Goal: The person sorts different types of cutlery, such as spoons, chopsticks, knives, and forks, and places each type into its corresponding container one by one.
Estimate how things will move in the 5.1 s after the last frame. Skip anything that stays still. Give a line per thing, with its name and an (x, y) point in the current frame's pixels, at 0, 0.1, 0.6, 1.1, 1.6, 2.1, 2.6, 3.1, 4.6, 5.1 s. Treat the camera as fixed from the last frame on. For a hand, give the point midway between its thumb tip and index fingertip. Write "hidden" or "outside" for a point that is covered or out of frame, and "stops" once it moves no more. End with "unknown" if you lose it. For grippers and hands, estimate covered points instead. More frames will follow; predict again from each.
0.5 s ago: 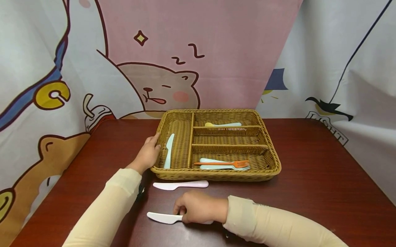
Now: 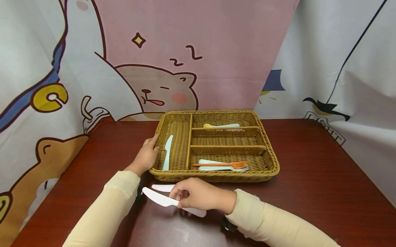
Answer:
white plastic knife: (174, 202) (172, 196) (169, 181) (166, 161) (164, 147) (167, 142) (166, 143) (166, 145) (166, 149) (166, 153)
right hand: (178, 205) (177, 199) (172, 182) (168, 161) (168, 145) (170, 138) (170, 139) (170, 140) (170, 146) (170, 148)

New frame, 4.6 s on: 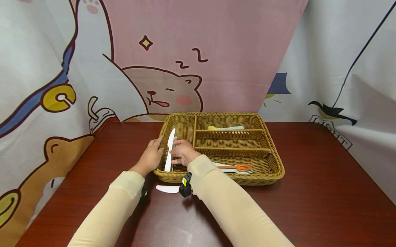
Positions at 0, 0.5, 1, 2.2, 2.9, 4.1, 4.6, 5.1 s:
pale pink plastic knife: (178, 189) (178, 189) (178, 189) (178, 189) (178, 189) (182, 189) (184, 192) (185, 195)
right hand: (175, 147) (174, 149) (173, 147) (171, 160) (173, 179) (183, 194) (187, 196) (189, 195)

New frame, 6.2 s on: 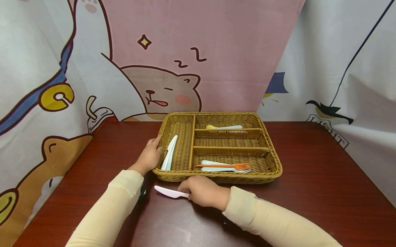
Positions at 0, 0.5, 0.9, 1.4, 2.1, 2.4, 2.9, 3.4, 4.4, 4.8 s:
pale pink plastic knife: (182, 194) (182, 192) (181, 188) (177, 174) (173, 155) (174, 148) (174, 143) (172, 144) (169, 147) (169, 148)
right hand: (188, 197) (189, 194) (185, 191) (181, 177) (177, 157) (177, 149) (177, 142) (175, 143) (172, 145) (172, 148)

